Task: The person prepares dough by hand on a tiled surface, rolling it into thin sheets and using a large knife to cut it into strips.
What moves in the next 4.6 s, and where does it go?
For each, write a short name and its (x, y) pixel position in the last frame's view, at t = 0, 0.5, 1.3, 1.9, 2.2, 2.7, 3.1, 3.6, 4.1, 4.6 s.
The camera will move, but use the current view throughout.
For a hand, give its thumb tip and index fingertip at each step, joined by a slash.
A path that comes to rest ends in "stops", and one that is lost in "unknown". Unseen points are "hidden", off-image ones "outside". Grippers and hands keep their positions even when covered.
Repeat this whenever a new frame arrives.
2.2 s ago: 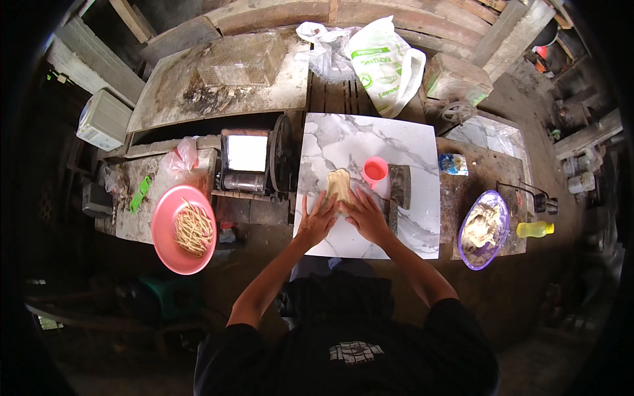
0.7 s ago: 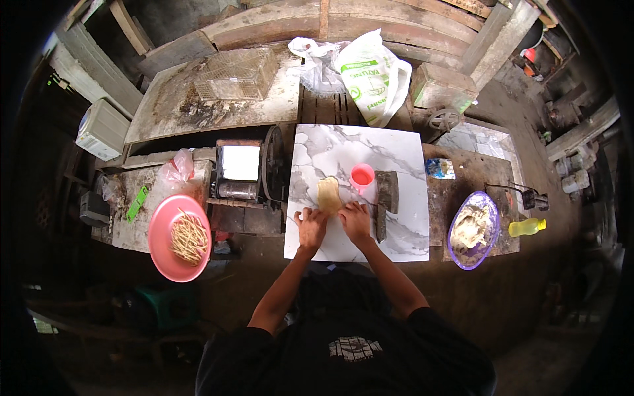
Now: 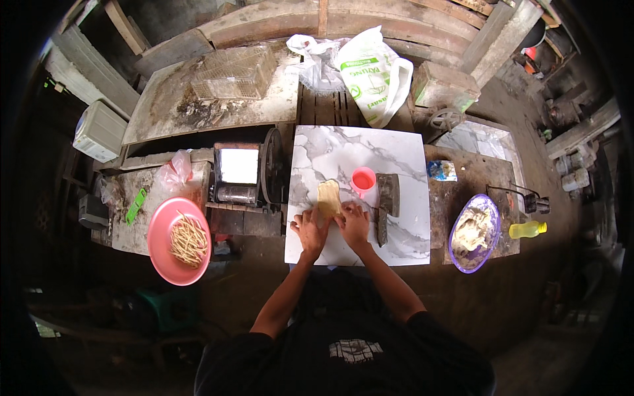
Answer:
pale dough sheet: (329, 200) (329, 200) (330, 204) (331, 206) (330, 206) (329, 201) (320, 203) (323, 202) (326, 198) (340, 211)
left hand: (328, 221)/(320, 214) (327, 220)/(320, 207) (324, 211)/(322, 201) (327, 205)/(329, 201) (327, 202)/(326, 199) (329, 213)/(328, 195) (315, 219)/(311, 203) (318, 220)/(317, 203) (328, 219)/(327, 201) (347, 221)/(344, 203)
right hand: (339, 222)/(342, 212) (341, 222)/(344, 210) (338, 208)/(339, 198) (340, 202)/(337, 200) (339, 204)/(336, 198) (333, 213)/(333, 194) (321, 214)/(324, 195) (324, 209)/(327, 192) (329, 216)/(333, 201) (362, 231)/(361, 222)

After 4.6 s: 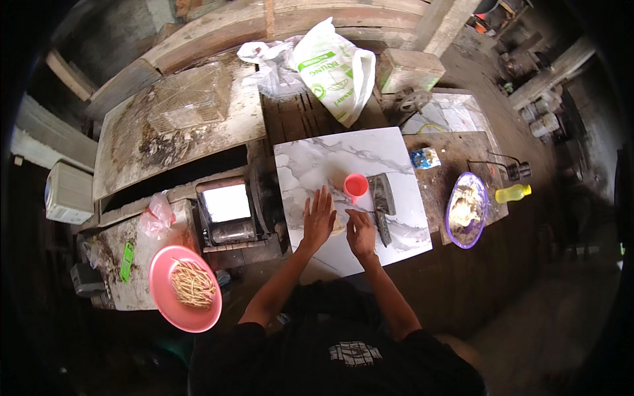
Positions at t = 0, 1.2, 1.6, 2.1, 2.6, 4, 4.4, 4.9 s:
large metal cleaver: (381, 204) (332, 215) (323, 205) (323, 214) (321, 213) (321, 218) (323, 221) (319, 217)
left hand: (334, 217)/(326, 200) (295, 229)/(286, 216) (316, 211)/(310, 193) (315, 227)/(309, 205) (317, 226)/(309, 203) (313, 222)/(306, 199) stops
right hand: (351, 224)/(348, 215) (326, 237)/(327, 221) (323, 226)/(326, 214) (321, 239)/(326, 226) (320, 239)/(326, 226) (319, 248)/(325, 233) (322, 251)/(327, 236) (320, 246)/(324, 232)

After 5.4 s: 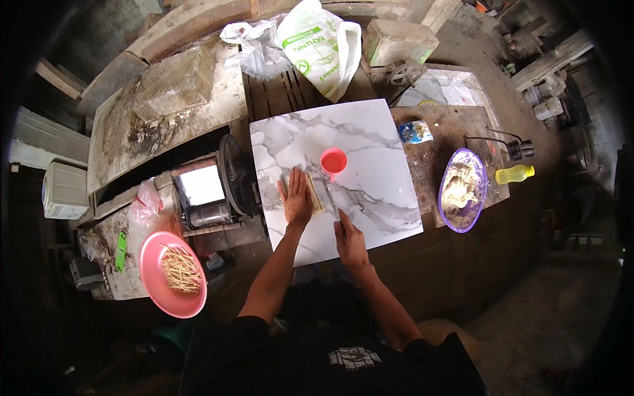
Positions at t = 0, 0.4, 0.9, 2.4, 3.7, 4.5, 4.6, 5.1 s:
pale dough sheet: (312, 196) (313, 192) (303, 185) (302, 194) stops
large metal cleaver: (332, 205) (369, 179) (357, 165) (360, 175) (360, 175) (349, 169) (359, 169) (302, 182)
left hand: (306, 191)/(303, 175) (309, 180)/(308, 170) (303, 188)/(299, 187) (310, 219)/(309, 215) (372, 201)/(376, 192) (302, 216)/(295, 203) (301, 213)/(294, 199) (301, 198)/(292, 183)
right hand: (337, 229)/(340, 215) (362, 197)/(368, 186) (348, 187)/(353, 176) (317, 215)/(315, 210) (379, 199)/(385, 180) (342, 199)/(348, 171) (355, 193)/(367, 171) (320, 205)/(321, 192)

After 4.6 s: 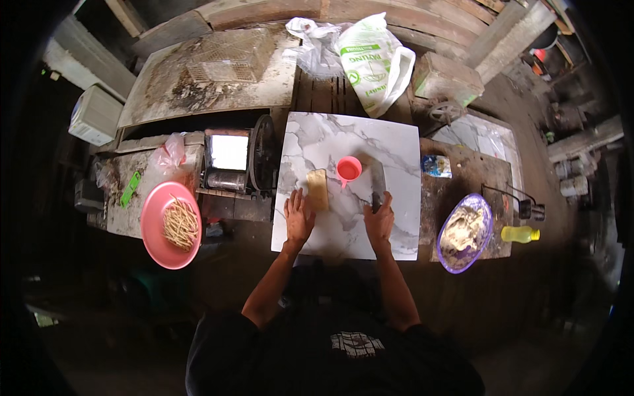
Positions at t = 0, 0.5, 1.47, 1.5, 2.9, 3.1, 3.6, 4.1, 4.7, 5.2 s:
large metal cleaver: (377, 186) (321, 178) (313, 192) (313, 191) (315, 183) (315, 203) (310, 201) (364, 188) (370, 185) (388, 192)
left hand: (311, 214)/(309, 198) (316, 200)/(313, 183) (316, 217)/(316, 190) (316, 218)/(316, 190) (317, 204)/(316, 180) (317, 200)/(316, 182) (309, 209)/(308, 189) (302, 214)/(305, 206) (331, 203)/(334, 199) (389, 215)/(388, 197)
right hand: (368, 212)/(385, 195) (331, 211)/(336, 200) (316, 220)/(322, 213) (316, 220)/(322, 213) (317, 211)/(322, 206) (319, 233)/(324, 227) (314, 233)/(318, 226) (361, 222)/(369, 213) (348, 214)/(353, 201) (386, 224)/(393, 211)

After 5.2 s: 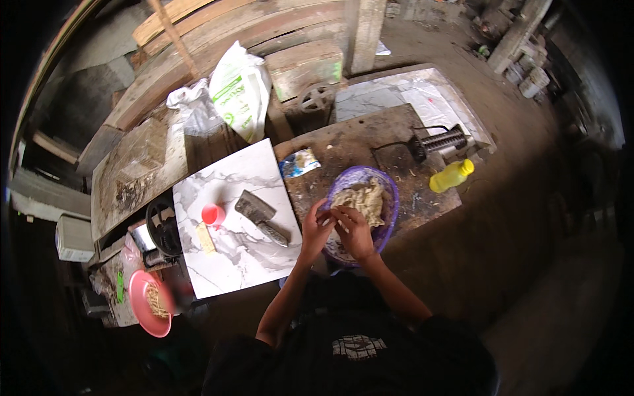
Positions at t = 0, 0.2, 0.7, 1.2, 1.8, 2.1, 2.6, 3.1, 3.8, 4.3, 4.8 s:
pale dough sheet: (205, 238) (205, 238) (205, 238) (205, 238) (215, 231) (204, 236) (180, 249) stops
pink plastic cup: (213, 215) (213, 215) (213, 215) (213, 215) (244, 208) (235, 215) (233, 226) (236, 225) (243, 224) (251, 207) (251, 221)
left hand: (334, 218)/(327, 203) (347, 216)/(344, 204) (306, 232)/(307, 224) (264, 242)/(255, 234) (289, 227)/(276, 213) (284, 227)/(273, 215) (268, 236)/(262, 225) (275, 238)/(271, 227) stops
right hand: (336, 228)/(335, 214) (358, 217)/(357, 207) (316, 238)/(311, 229) (279, 229)/(273, 206) (292, 212)/(302, 186) (294, 220)/(294, 194) (289, 227)/(273, 208) (284, 229)/(276, 209) (285, 227)/(274, 209) (272, 204)/(266, 188) (281, 223)/(273, 211)

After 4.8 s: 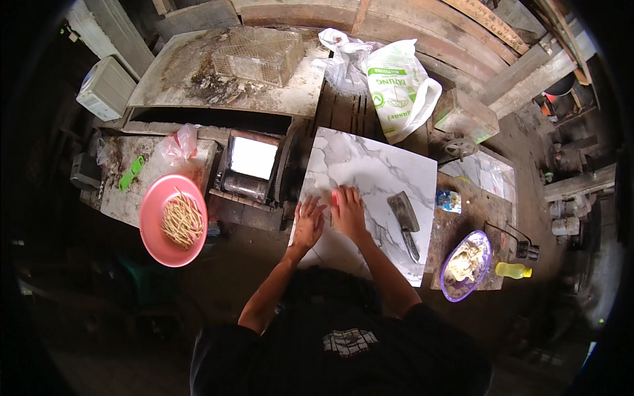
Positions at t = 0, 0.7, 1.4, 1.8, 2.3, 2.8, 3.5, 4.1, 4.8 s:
pale dough sheet: (335, 217) (335, 217) (335, 217) (335, 217) (335, 217) (338, 202) (295, 205) (301, 200) (320, 212)
large metal cleaver: (404, 221) (404, 221) (404, 221) (404, 221) (404, 221) (404, 221) (390, 214) (408, 222) (345, 209)
pink plastic cup: (338, 200) (342, 195) (342, 208) (344, 208) (346, 204) (378, 212) (376, 198) stops
right hand: (336, 209)/(336, 195) (333, 198)/(337, 191) (336, 214)/(339, 202) (335, 212)/(338, 203) (337, 211)/(341, 201) (377, 211)/(377, 203) (356, 241)/(371, 223) (344, 220)/(350, 211) (320, 235)/(328, 228)

